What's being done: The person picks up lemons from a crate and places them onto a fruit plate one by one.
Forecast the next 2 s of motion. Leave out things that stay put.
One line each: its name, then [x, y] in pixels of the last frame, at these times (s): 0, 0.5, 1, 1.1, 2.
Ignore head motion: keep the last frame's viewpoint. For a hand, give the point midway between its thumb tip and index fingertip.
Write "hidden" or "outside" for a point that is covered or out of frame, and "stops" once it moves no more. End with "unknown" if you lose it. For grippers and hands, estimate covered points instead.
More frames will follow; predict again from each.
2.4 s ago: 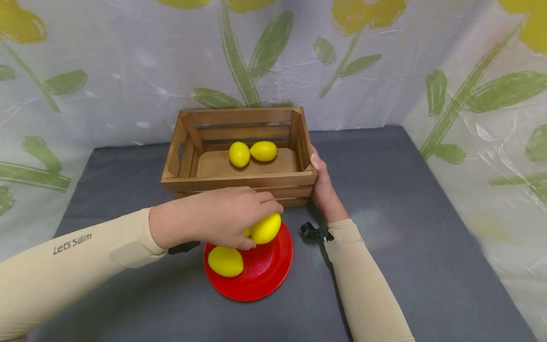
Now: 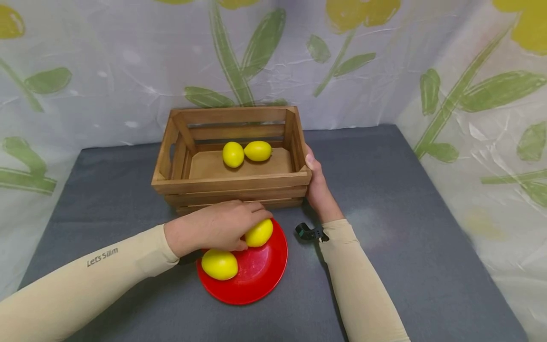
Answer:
left hand: [254, 235] [254, 232] [260, 219] [259, 209] [256, 151]

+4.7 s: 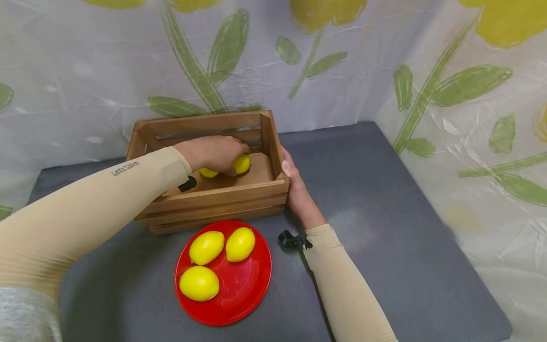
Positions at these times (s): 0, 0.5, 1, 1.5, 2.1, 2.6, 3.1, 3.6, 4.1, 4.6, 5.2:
yellow lemon: [239, 163] [240, 164] [239, 165] [237, 162] [219, 158] [204, 167] [214, 207] [230, 248] [240, 268] [243, 274] [247, 276]
left hand: [238, 164] [238, 166] [237, 166] [235, 164] [217, 161] [205, 171] [214, 213] [229, 250] [237, 271] [240, 278] [243, 278]

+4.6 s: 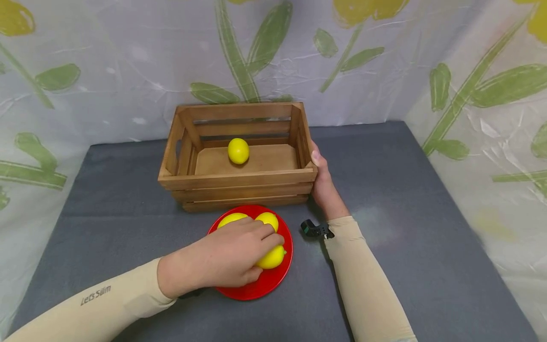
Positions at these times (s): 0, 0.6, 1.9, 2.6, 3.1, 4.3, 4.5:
left hand: [266, 259] [268, 260] [269, 260] [271, 244] [267, 200] [239, 146] [239, 147]

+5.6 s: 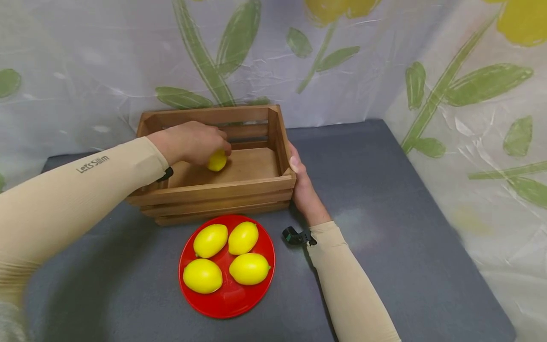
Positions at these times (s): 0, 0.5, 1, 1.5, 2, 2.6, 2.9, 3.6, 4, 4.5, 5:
yellow lemon: [216, 160] [217, 161] [215, 162] [213, 163] [207, 157] [194, 155] [193, 162] [212, 226] [220, 261] [221, 281] [224, 287]
left hand: [213, 158] [214, 160] [213, 162] [209, 163] [203, 161] [194, 163] [192, 171] [210, 231] [216, 264] [220, 280] [221, 293]

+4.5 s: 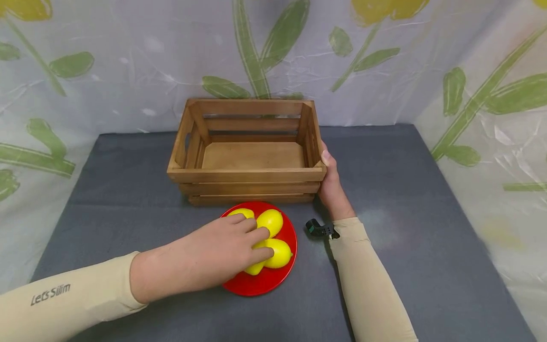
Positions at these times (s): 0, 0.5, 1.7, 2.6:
yellow lemon: [252, 260] [253, 267] [255, 275] [253, 274]
left hand: [251, 260] [250, 272] [251, 283] [253, 279]

